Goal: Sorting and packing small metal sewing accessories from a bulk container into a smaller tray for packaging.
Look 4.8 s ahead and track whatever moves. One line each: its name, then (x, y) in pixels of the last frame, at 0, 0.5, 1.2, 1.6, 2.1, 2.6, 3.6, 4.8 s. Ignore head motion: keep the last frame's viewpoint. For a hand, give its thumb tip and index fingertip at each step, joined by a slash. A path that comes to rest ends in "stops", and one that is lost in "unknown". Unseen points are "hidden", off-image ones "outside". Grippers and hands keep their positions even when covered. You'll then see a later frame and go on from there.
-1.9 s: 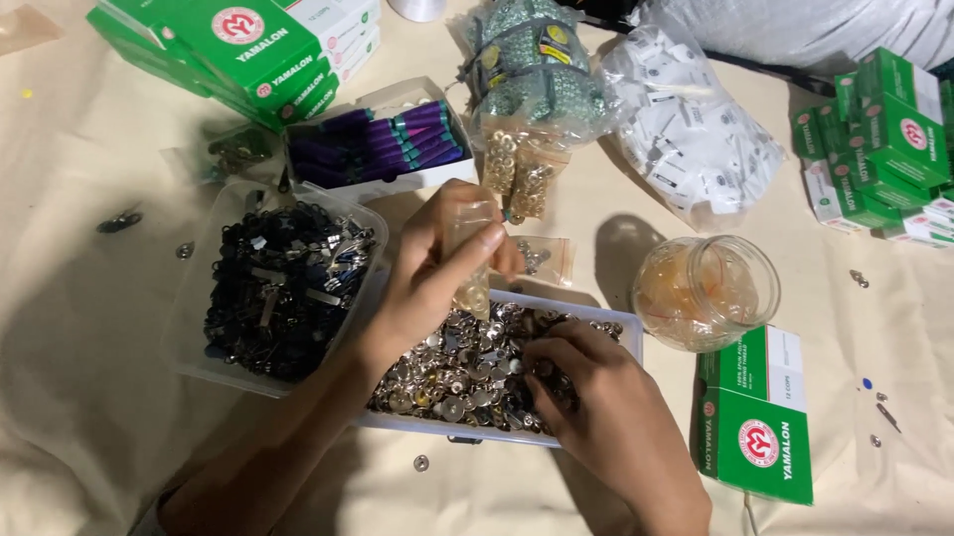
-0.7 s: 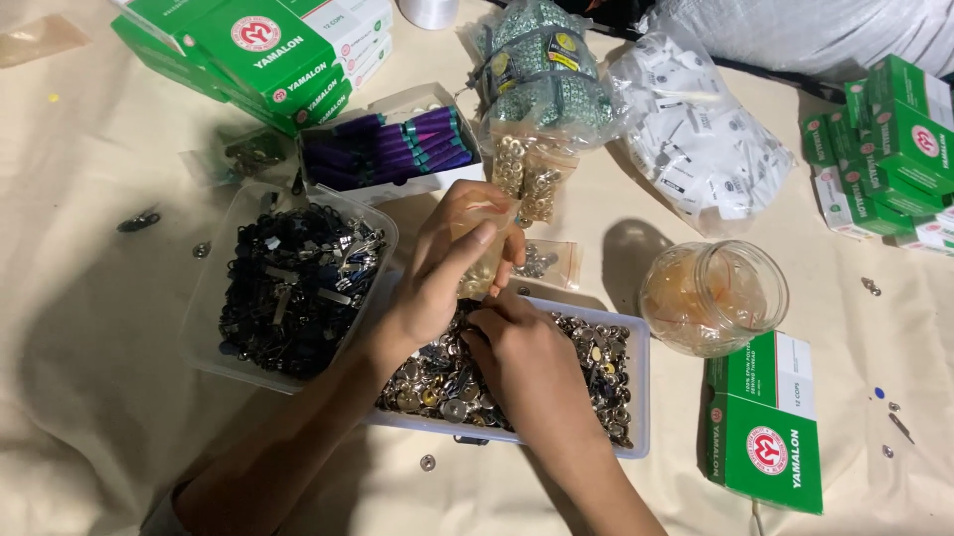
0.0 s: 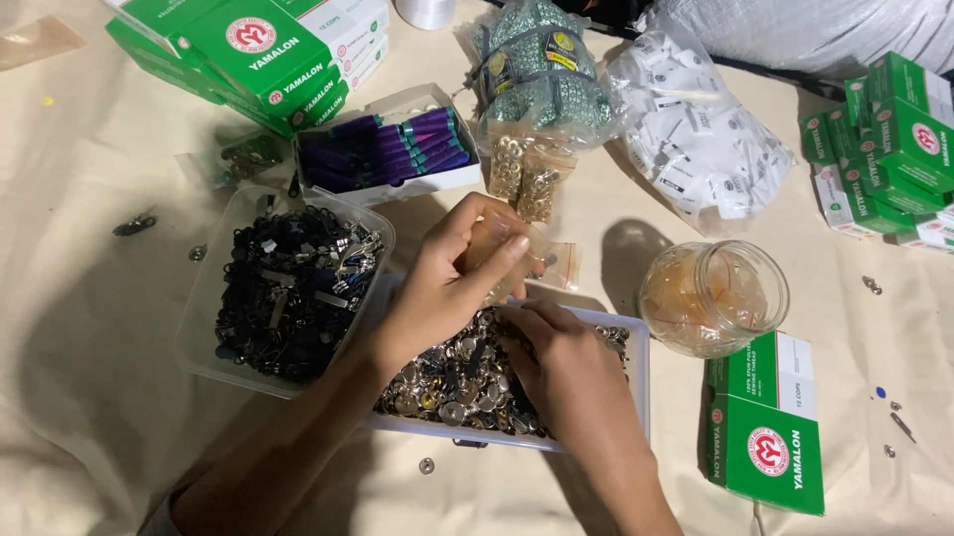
small clear zip bag of gold metal pieces: (499, 256) (494, 250) (494, 250) (525, 285) (520, 279) (504, 250) (521, 280) (508, 264)
left hand: (523, 242)/(515, 238) (523, 245)/(515, 234) (522, 244)/(521, 234) (558, 319)/(559, 271) (556, 297)/(559, 273) (526, 248)/(532, 236) (555, 307)/(556, 281) (518, 240)/(538, 248)
right hand: (505, 345)/(497, 311) (493, 333)/(495, 321) (489, 333)/(490, 322) (591, 306)/(589, 301) (596, 310)/(588, 289) (509, 330)/(515, 325) (594, 314)/(587, 290) (500, 356)/(500, 332)

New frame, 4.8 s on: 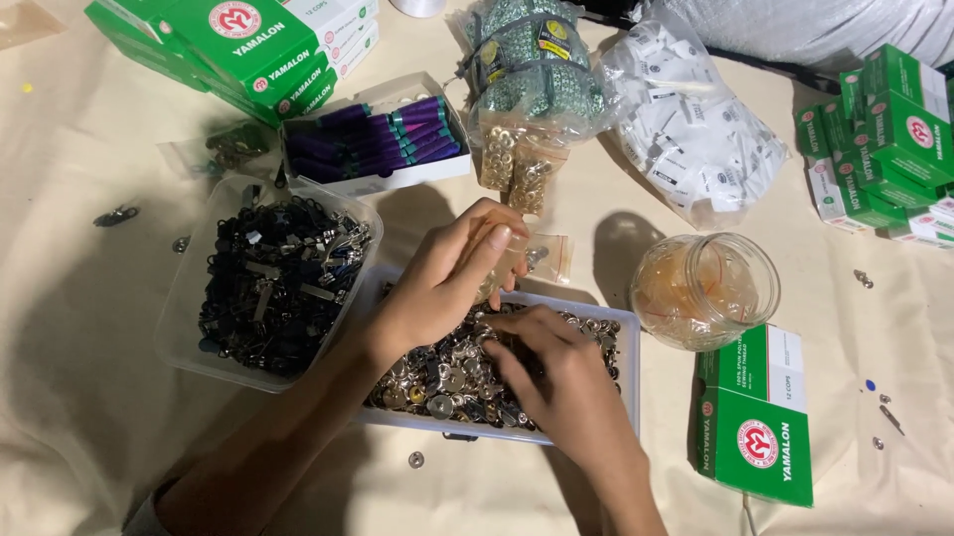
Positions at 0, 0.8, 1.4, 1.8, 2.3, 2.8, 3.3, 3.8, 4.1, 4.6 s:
small clear zip bag of gold metal pieces: (496, 256) (495, 257) (493, 262) (499, 263) (501, 264) (500, 261) (504, 272) (505, 287) (510, 297) (512, 299)
left hand: (506, 231)/(527, 240) (503, 235)/(526, 253) (503, 236)/(524, 261) (503, 236)/(531, 258) (505, 237)/(528, 260) (507, 242)/(529, 261) (539, 287)/(542, 281) (541, 296)/(534, 287) (542, 327)/(533, 307) (546, 312)/(537, 306)
right hand: (488, 349)/(488, 325) (526, 365)/(508, 343) (500, 356)/(477, 331) (527, 379)/(524, 354) (464, 371)/(479, 330) (577, 368)/(566, 332) (525, 367)/(509, 332) (529, 347)/(523, 336) (580, 366)/(559, 327) (551, 358)/(527, 338)

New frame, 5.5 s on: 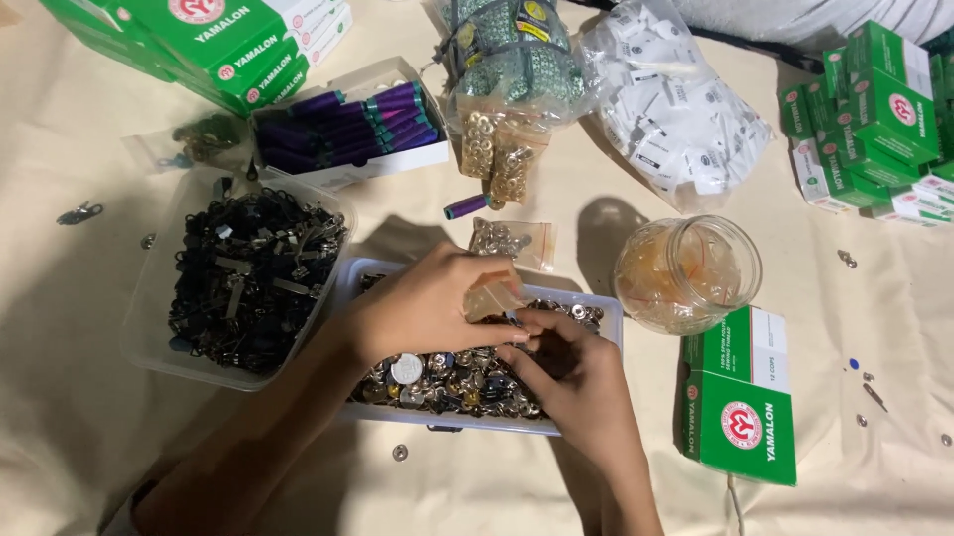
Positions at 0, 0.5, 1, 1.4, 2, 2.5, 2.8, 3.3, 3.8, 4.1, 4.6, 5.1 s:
small clear zip bag of gold metal pieces: (492, 298) (489, 295) (492, 306) (492, 296) (495, 301) (494, 301) (496, 304) (495, 304) (495, 305) (494, 305) (493, 311) (509, 315)
small metal snap fastener: hidden hidden hidden hidden hidden hidden hidden hidden hidden hidden (541, 316) (564, 315)
left hand: (524, 340)/(517, 303) (515, 313)/(513, 309) (517, 325)/(526, 312) (524, 316)/(523, 297) (531, 323)/(523, 303) (528, 322)/(521, 302) (530, 326)/(521, 303) (529, 325)/(526, 301) (529, 325)/(520, 305) (529, 325)/(520, 307) (530, 341)/(527, 319) (534, 339)/(537, 311)
right hand: (506, 352)/(514, 319) (520, 356)/(517, 313) (529, 344)/(522, 314) (539, 352)/(533, 299) (522, 390)/(518, 379) (556, 379)/(541, 365) (558, 419)/(532, 407) (538, 419)/(523, 391) (542, 393)/(536, 356) (537, 390)/(523, 373) (552, 325)/(544, 317) (572, 325)/(572, 311)

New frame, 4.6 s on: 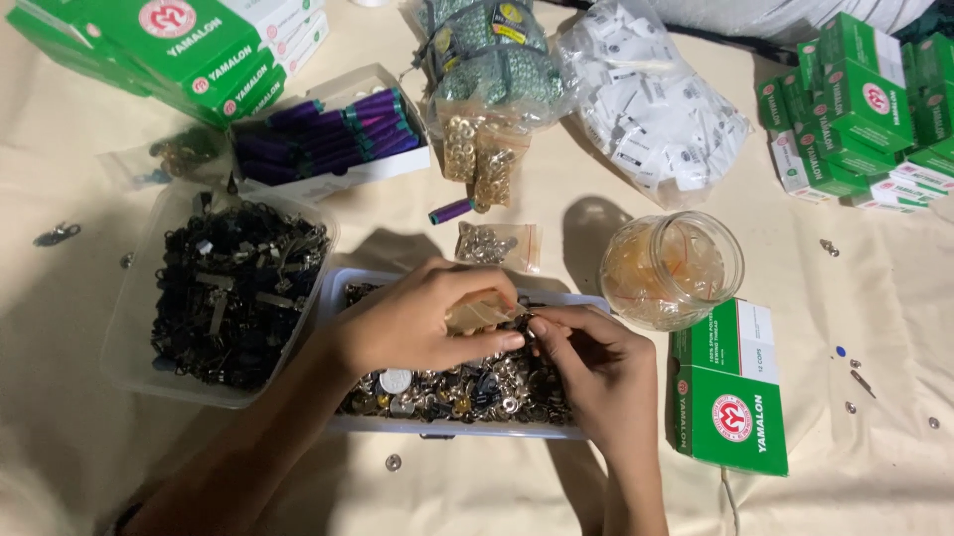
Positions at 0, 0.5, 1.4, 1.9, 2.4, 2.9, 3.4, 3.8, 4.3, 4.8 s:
small clear zip bag of gold metal pieces: (479, 314) (495, 317) (491, 320) (482, 290) (475, 271) (476, 271) (485, 274) (483, 275) (483, 282) (483, 285)
small metal snap fastener: (528, 317) (550, 315) hidden hidden hidden hidden hidden hidden hidden hidden
left hand: (516, 342)/(513, 320) (520, 340)/(523, 312) (518, 357)/(522, 317) (496, 275)/(530, 272) (509, 299)/(506, 254) (508, 284)/(515, 266) (516, 300)/(521, 270) (511, 296)/(520, 274) (512, 305)/(519, 286) (512, 311)/(523, 292)
right hand: (538, 325)/(531, 317) (559, 325)/(559, 311) (557, 344)/(536, 316) (582, 312)/(582, 303) (564, 336)/(562, 303) (509, 363)/(526, 310) (480, 386)/(511, 323) (500, 366)/(515, 328) (513, 359)/(513, 333) (520, 365)/(511, 326)

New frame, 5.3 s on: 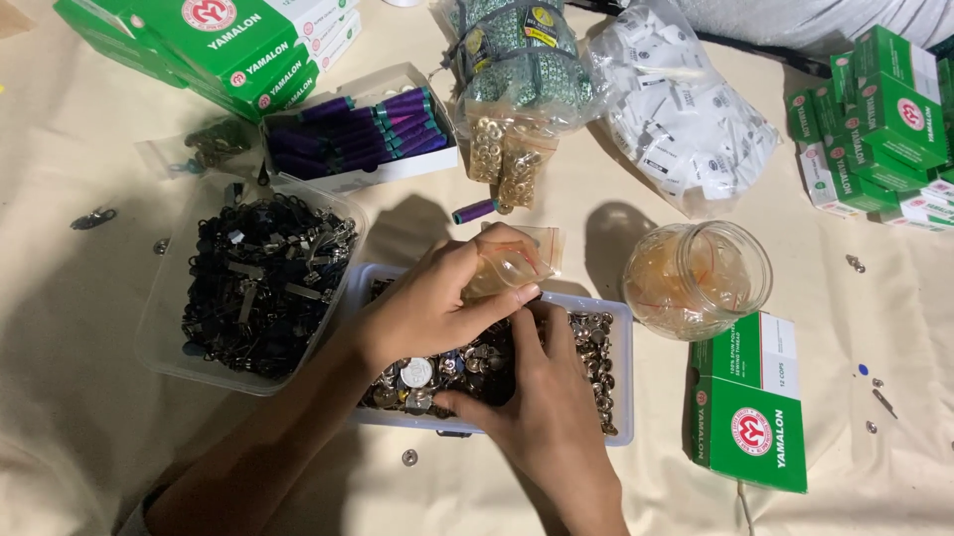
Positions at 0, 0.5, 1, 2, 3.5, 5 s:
small clear zip bag of gold metal pieces: (502, 270) (499, 269) (493, 255) (397, 221) (413, 212) (380, 197)
left hand: (526, 295)/(534, 267) (528, 294)/(534, 252) (523, 277)/(516, 238) (417, 207)/(411, 198) (406, 192)/(421, 184) (370, 197)/(367, 165)
right hand: (437, 397)/(506, 294) (534, 357)/(536, 327) (467, 381)/(470, 345) (373, 402)/(382, 354) (462, 388)/(460, 380) (435, 383)/(424, 363)

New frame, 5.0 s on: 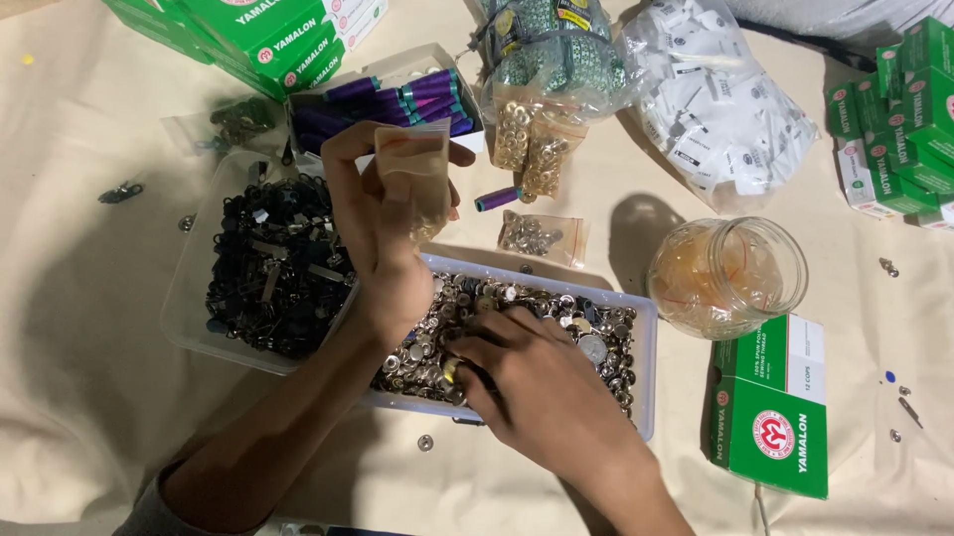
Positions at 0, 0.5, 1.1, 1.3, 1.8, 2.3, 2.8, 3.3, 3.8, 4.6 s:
small clear zip bag of gold metal pieces: (416, 179) (419, 191) (418, 189) (431, 186) (440, 189) (461, 186) (449, 267) (401, 219) (398, 237) (410, 239)
left hand: (406, 178)/(402, 145) (408, 193)/(400, 153) (394, 180)/(413, 151) (410, 175)/(424, 154) (425, 181)/(434, 157) (449, 177)/(455, 155) (463, 302)/(477, 247) (412, 225)/(427, 220) (423, 258)/(430, 218) (430, 257)/(451, 201)
right hand: (457, 371)/(446, 351) (408, 341)/(405, 300) (428, 324)/(425, 319) (443, 310)/(444, 283) (467, 310)/(454, 283) (484, 292)/(470, 269) (489, 281)/(531, 253) (403, 287)/(401, 262) (403, 296)/(412, 275) (413, 296)/(399, 284)

